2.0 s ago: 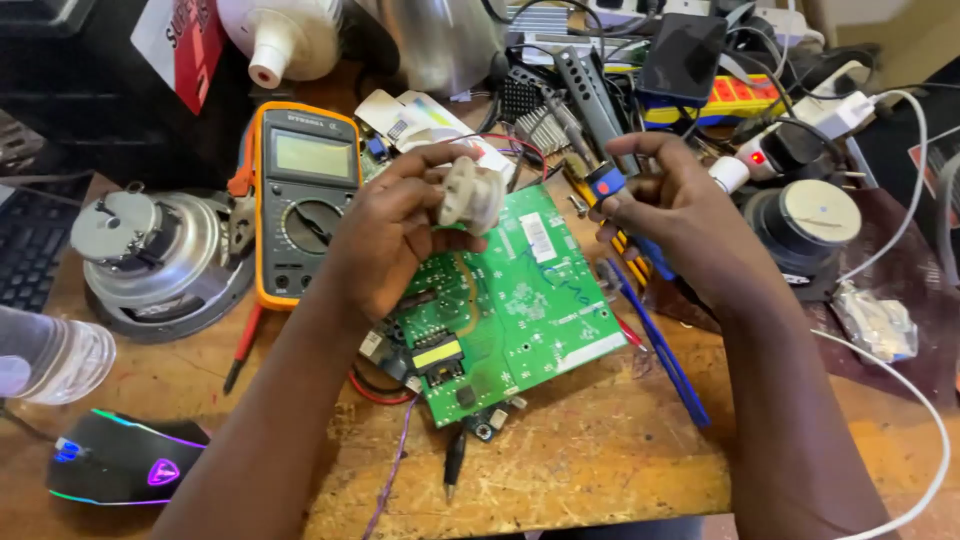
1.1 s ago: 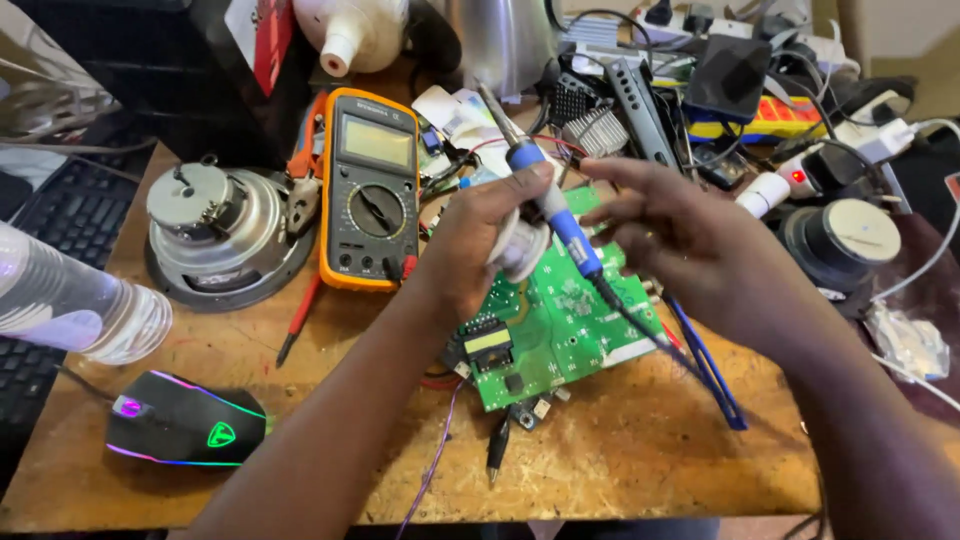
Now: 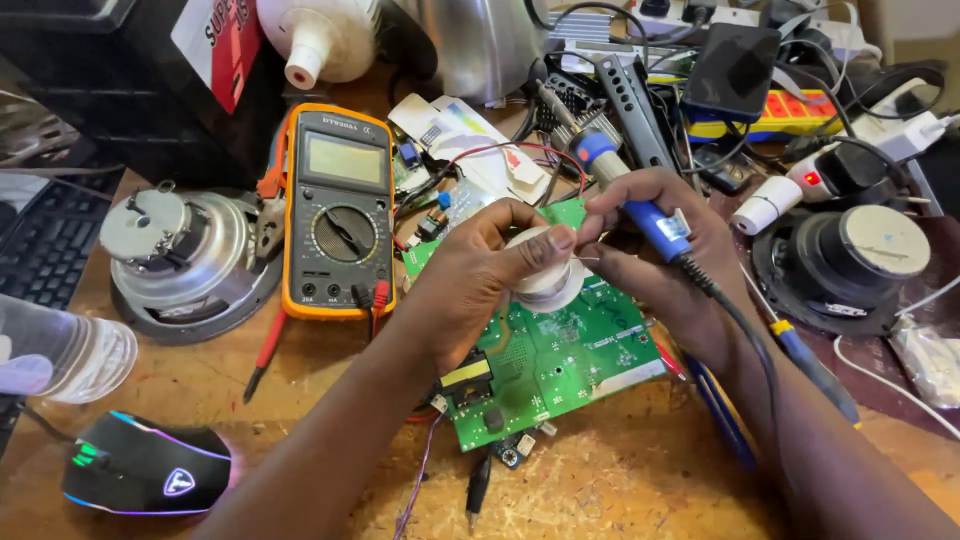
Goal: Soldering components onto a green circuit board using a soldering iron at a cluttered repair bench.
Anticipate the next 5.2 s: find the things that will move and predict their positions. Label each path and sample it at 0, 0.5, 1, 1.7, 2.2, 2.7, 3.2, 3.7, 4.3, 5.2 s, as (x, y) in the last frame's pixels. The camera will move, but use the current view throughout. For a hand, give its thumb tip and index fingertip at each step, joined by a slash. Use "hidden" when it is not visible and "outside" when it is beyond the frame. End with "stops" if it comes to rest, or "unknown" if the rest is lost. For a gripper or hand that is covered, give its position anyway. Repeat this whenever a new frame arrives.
blue and grey soldering iron: (605, 162) (624, 154) (673, 151) (684, 202) (676, 197) stops
white spool of solder wire: (545, 272) (527, 290) (449, 238) (457, 217) (487, 215) (492, 224) (499, 235) (498, 231) stops
left hand: (563, 238)/(547, 236) (549, 262)/(566, 247) (487, 191)/(477, 207) (494, 203)/(487, 203) (478, 224)/(472, 223) (490, 230)/(484, 231) (499, 241)/(493, 241) (497, 238)/(486, 237) (496, 236)/(489, 233) (497, 239)/(496, 229)
right hand: (580, 251)/(597, 213) (601, 216)/(625, 207) (710, 160)/(684, 126) (735, 145)/(703, 182) (723, 141)/(700, 172) (721, 147)/(685, 178) stops

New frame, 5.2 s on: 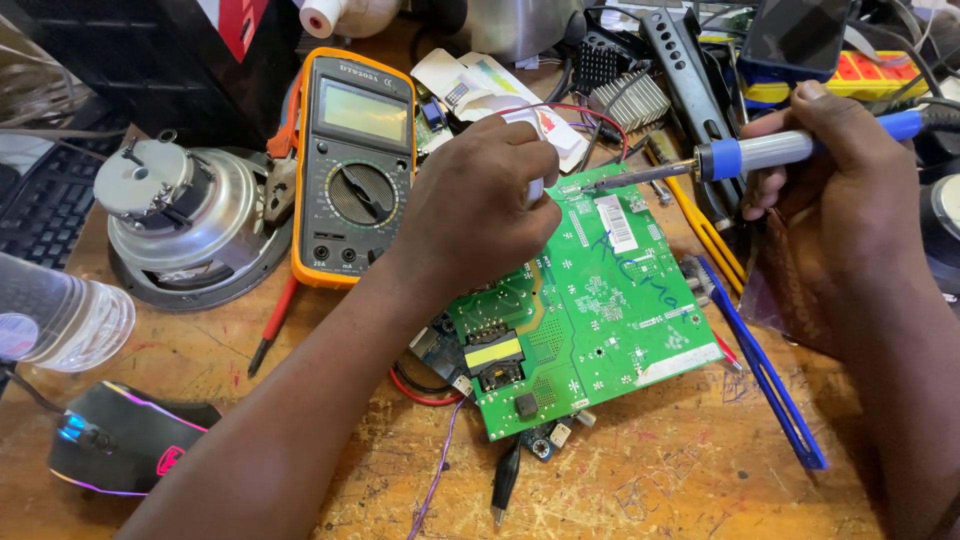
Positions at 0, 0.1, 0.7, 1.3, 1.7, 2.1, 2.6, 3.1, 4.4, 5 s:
blue and grey soldering iron: (742, 154) (745, 156) (744, 154) (744, 157) (748, 159) (745, 161) (741, 161) (751, 156) (758, 168) (745, 179)
white spool of solder wire: (533, 189) (533, 190) (516, 172) (514, 167) (511, 166) (506, 160) (511, 166) stops
left hand: (534, 203)/(534, 191) (535, 204)/(535, 191) (530, 185)/(528, 182) (535, 186)/(537, 183) (534, 175)/(531, 181) (531, 165)/(530, 172) (537, 176)/(541, 181) stops
right hand: (802, 94)/(753, 130) (804, 92)/(752, 131) (800, 94)/(760, 130) (804, 98)/(766, 132) (807, 97)/(772, 132) (804, 99)/(762, 139) (800, 103)/(751, 143) (815, 105)/(761, 139) (816, 122)/(770, 143) (795, 137)/(755, 157)

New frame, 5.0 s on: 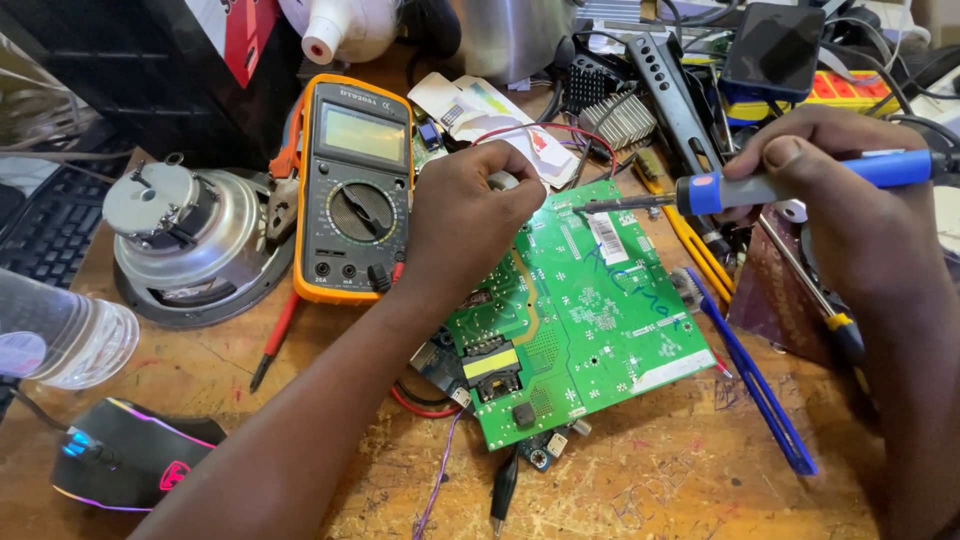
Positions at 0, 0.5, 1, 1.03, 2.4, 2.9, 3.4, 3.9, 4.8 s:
blue and grey soldering iron: (723, 192) (717, 195) (722, 192) (722, 191) (724, 176) (727, 179) (749, 167) (740, 171) (740, 174)
white spool of solder wire: (502, 181) (504, 182) (506, 183) (505, 183) (504, 184) (506, 185) (511, 190) (539, 218) (541, 222)
left hand: (527, 191)/(531, 198) (529, 192)/(531, 198) (529, 192)/(530, 200) (529, 192)/(530, 199) (529, 192)/(531, 198) (528, 195)/(532, 201) (528, 206)/(526, 207) (543, 223)/(522, 229) (543, 224)/(526, 229)
right hand: (768, 152)/(732, 171) (759, 160)/(737, 170) (772, 150)/(741, 176) (772, 149)/(741, 177) (769, 137)/(737, 161) (776, 133)/(741, 161) (800, 119)/(762, 152) (788, 123)/(755, 156) (787, 127)/(754, 160)

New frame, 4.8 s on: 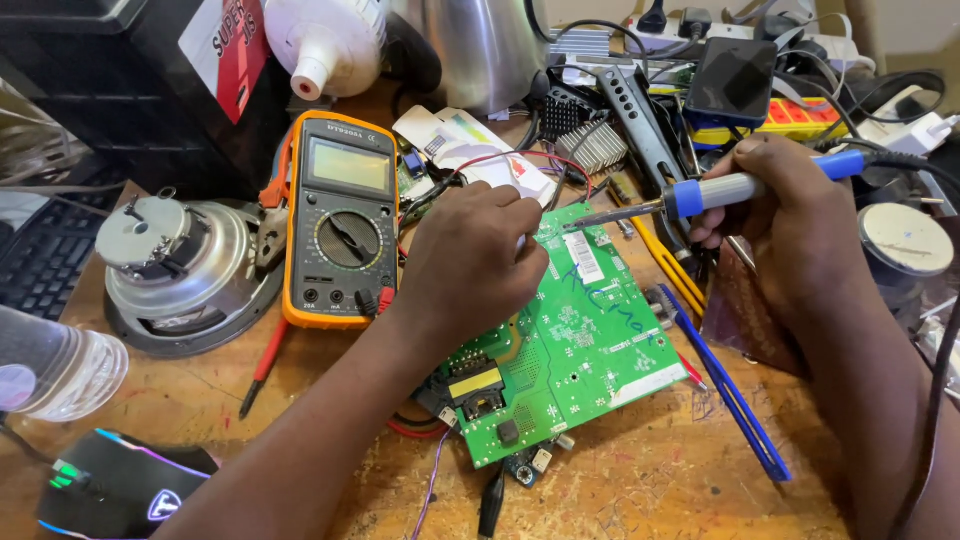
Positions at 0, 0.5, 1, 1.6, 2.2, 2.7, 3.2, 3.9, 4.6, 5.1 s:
blue and grey soldering iron: (703, 195) (701, 193) (700, 201) (700, 199) (698, 202) (692, 217) (698, 215) (701, 208) (702, 209) (707, 202)
white spool of solder wire: (521, 243) (520, 240) (521, 242) (522, 243) (490, 206) (488, 208) (489, 208) stops
left hand: (523, 245)/(507, 251) (524, 240)/(508, 247) (525, 243)/(511, 248) (526, 241)/(513, 248) (509, 212)/(513, 216) stops
right hand: (743, 151)/(715, 182) (740, 150)/(709, 185) (741, 163)/(711, 189) (742, 159)/(713, 195) (740, 166)/(705, 192) (722, 195)/(701, 200) (729, 196)/(709, 197) (739, 182)/(718, 183) (739, 179)/(715, 184) (744, 172)/(722, 183)

